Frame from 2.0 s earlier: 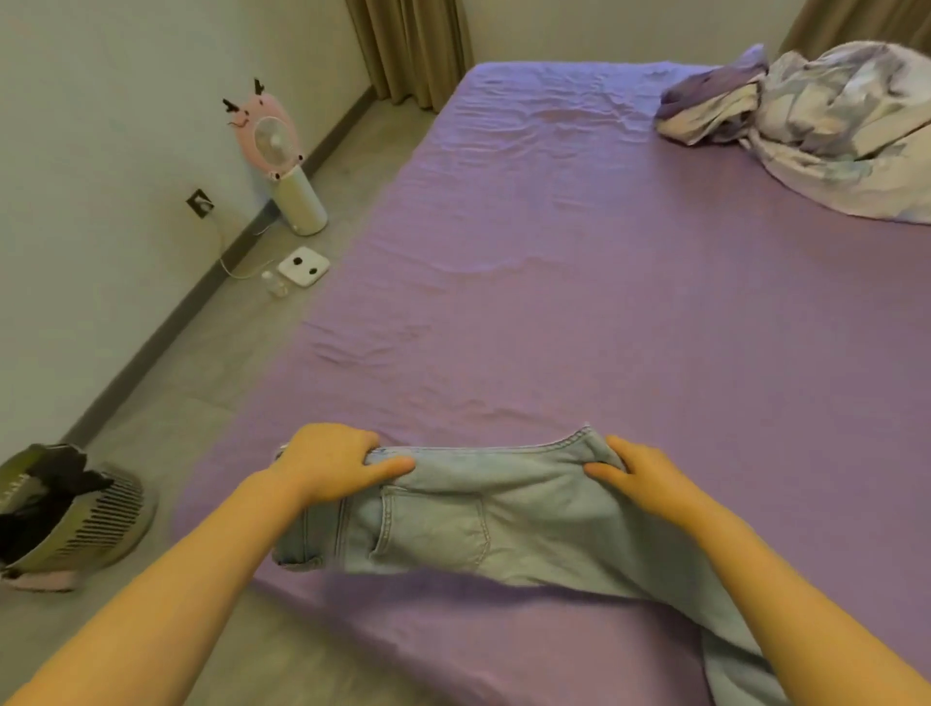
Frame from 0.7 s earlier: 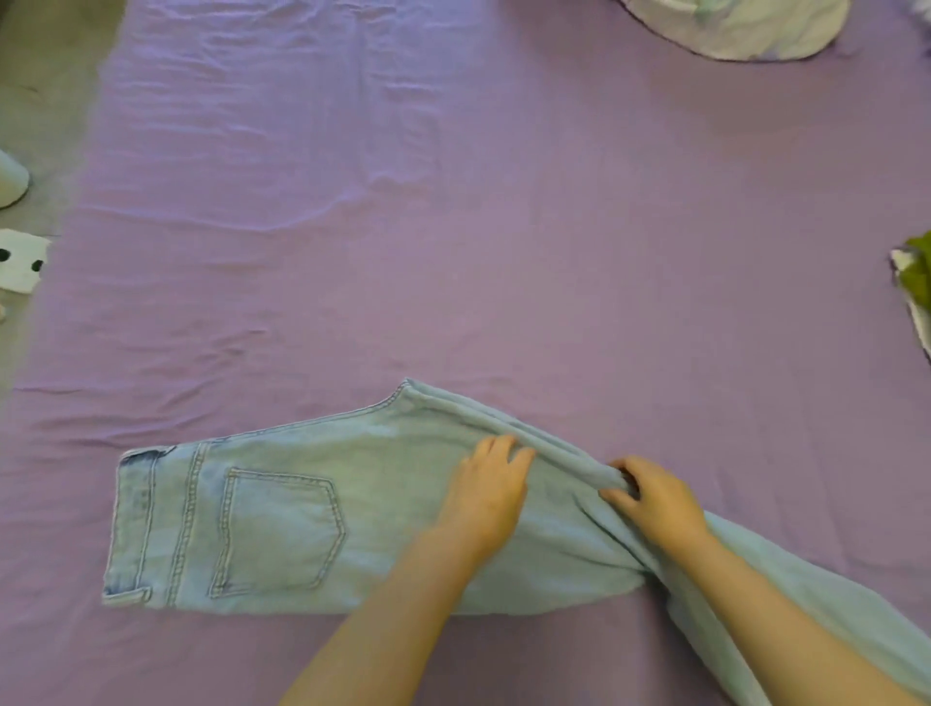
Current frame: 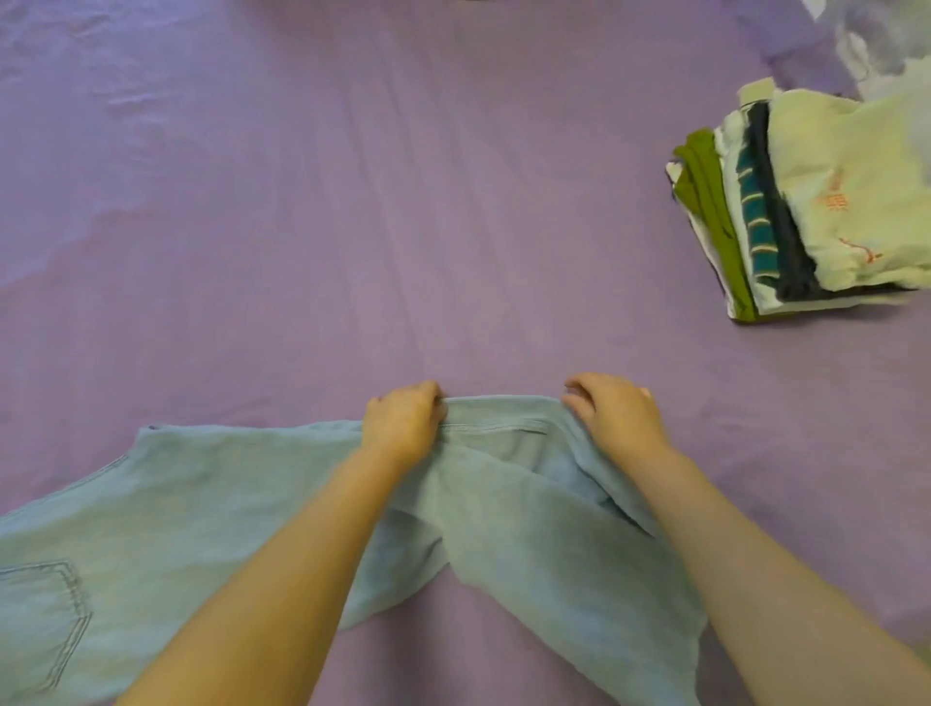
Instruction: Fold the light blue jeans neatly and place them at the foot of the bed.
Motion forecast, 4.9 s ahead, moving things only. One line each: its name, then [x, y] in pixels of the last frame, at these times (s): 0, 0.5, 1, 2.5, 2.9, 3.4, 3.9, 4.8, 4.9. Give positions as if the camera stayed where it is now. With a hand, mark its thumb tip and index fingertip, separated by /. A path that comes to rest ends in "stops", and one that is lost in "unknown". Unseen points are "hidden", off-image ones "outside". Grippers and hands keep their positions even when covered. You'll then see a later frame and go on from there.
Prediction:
light blue jeans: [415, 502] [458, 492] [496, 490] [432, 471] [424, 459] [410, 468] [419, 494] [392, 510] [377, 509]
left hand: [444, 400]/[439, 397] [505, 377]/[496, 365] [550, 355]/[547, 373] [644, 443]/[630, 426] [635, 449]/[619, 445] [581, 430]/[576, 382] [557, 487]/[517, 468] [534, 496]/[512, 455] [502, 459]/[488, 418]
right hand: [559, 391]/[562, 379] [683, 360]/[683, 343] [683, 441]/[696, 455] [691, 526]/[718, 522] [721, 492]/[742, 497] [718, 422]/[736, 398] [735, 433]/[735, 437] [729, 466]/[737, 477] [718, 462]/[734, 474]

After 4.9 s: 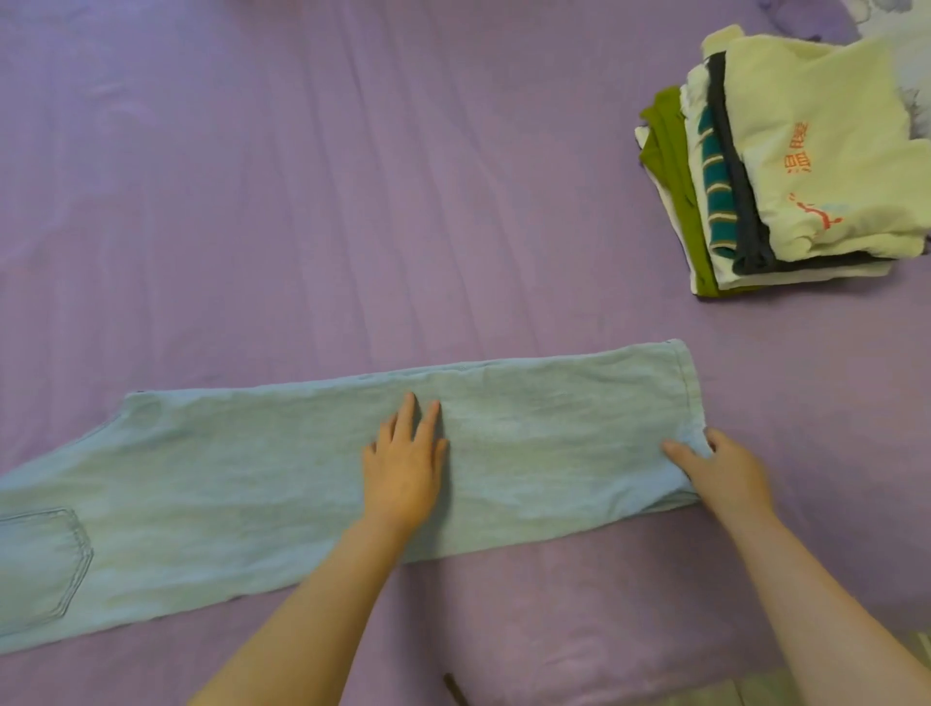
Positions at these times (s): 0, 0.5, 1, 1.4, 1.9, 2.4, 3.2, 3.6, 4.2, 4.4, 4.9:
light blue jeans: [305, 480] [321, 458] [342, 444] [272, 480] [220, 460] [142, 499] [93, 528] [308, 469] [391, 456] [382, 455] [373, 463]
left hand: [437, 436]/[428, 395] [472, 361]/[464, 358] [525, 345]/[524, 308] [382, 471]/[368, 425] [108, 565]/[108, 526] outside [21, 573]/[28, 531] [149, 538]/[176, 487] [251, 502]/[229, 457] [256, 485]/[223, 442] [193, 490]/[131, 460]
right hand: [664, 444]/[680, 457] [688, 428]/[688, 409] [649, 383]/[670, 343] [457, 465]/[462, 409] [195, 537]/[182, 491] [44, 585]/[36, 513] outside/[34, 493] [271, 494]/[267, 462] [364, 461]/[407, 406] [305, 464]/[327, 410] [314, 462]/[320, 399]

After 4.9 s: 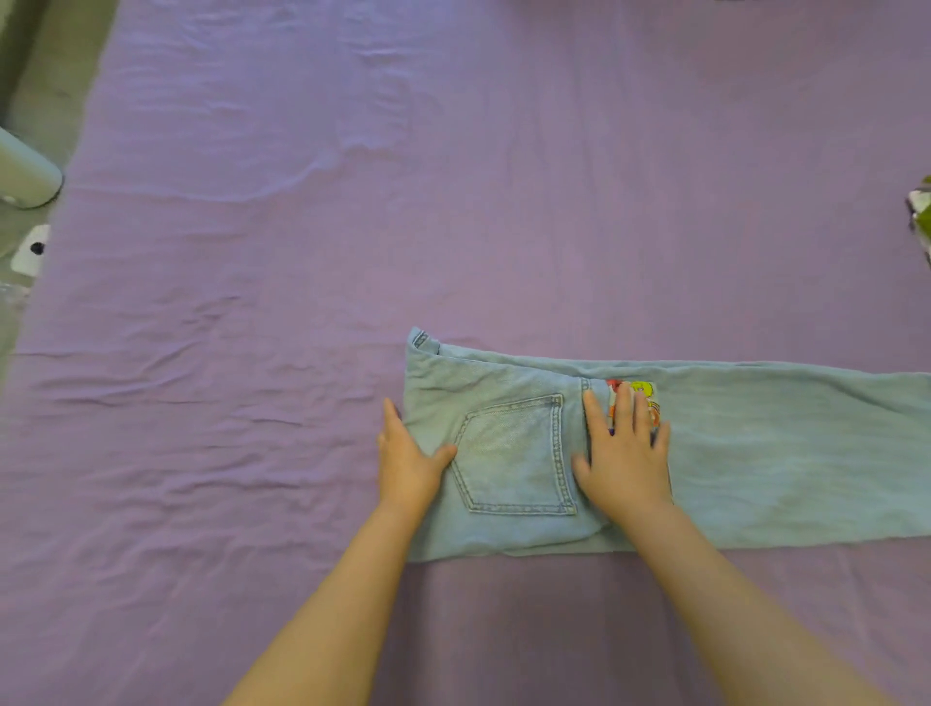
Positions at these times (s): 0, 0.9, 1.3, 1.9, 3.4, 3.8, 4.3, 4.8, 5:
light blue jeans: [662, 459] [717, 444] [731, 447] [711, 453] outside outside outside stops
left hand: [457, 443]/[391, 402] [815, 431]/[795, 390] [812, 480]/[776, 429] [744, 423]/[678, 424] outside outside outside outside outside
right hand: [577, 444]/[591, 385] [908, 450]/[901, 416] outside outside outside outside outside outside outside

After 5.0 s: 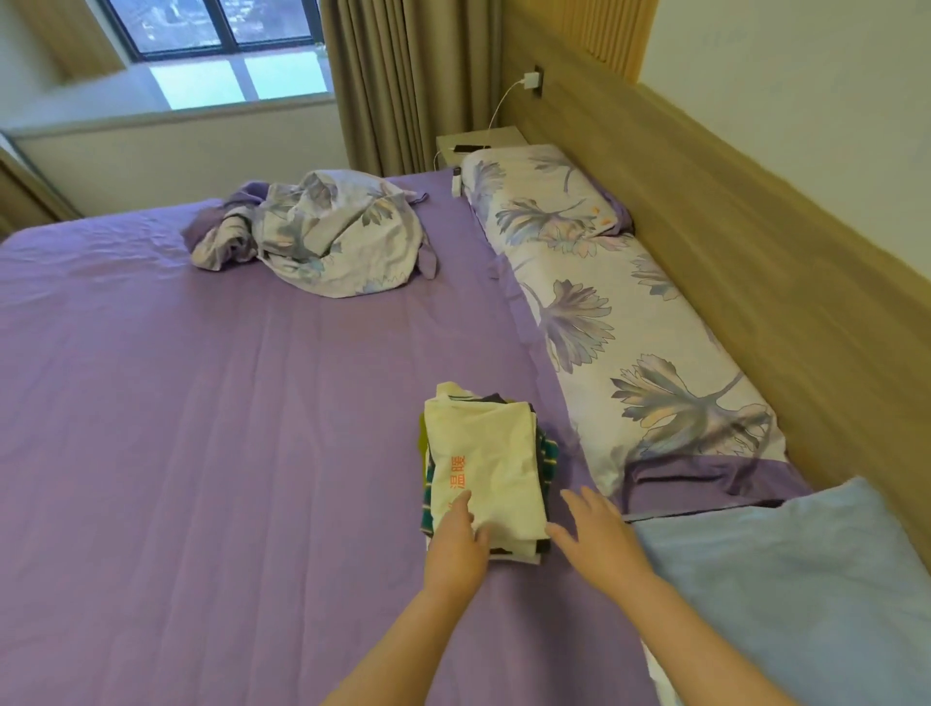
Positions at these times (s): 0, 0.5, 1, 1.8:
stack of folded shirts with pale yellow top: [484, 470] [483, 471] [486, 473] [510, 675]
left hand: [485, 516]/[465, 483] [469, 450]/[432, 452] [453, 456]/[419, 462] [465, 653]/[464, 667]
right hand: [547, 518]/[561, 481] [505, 465]/[527, 439] [507, 455]/[548, 450] [541, 649]/[567, 634]

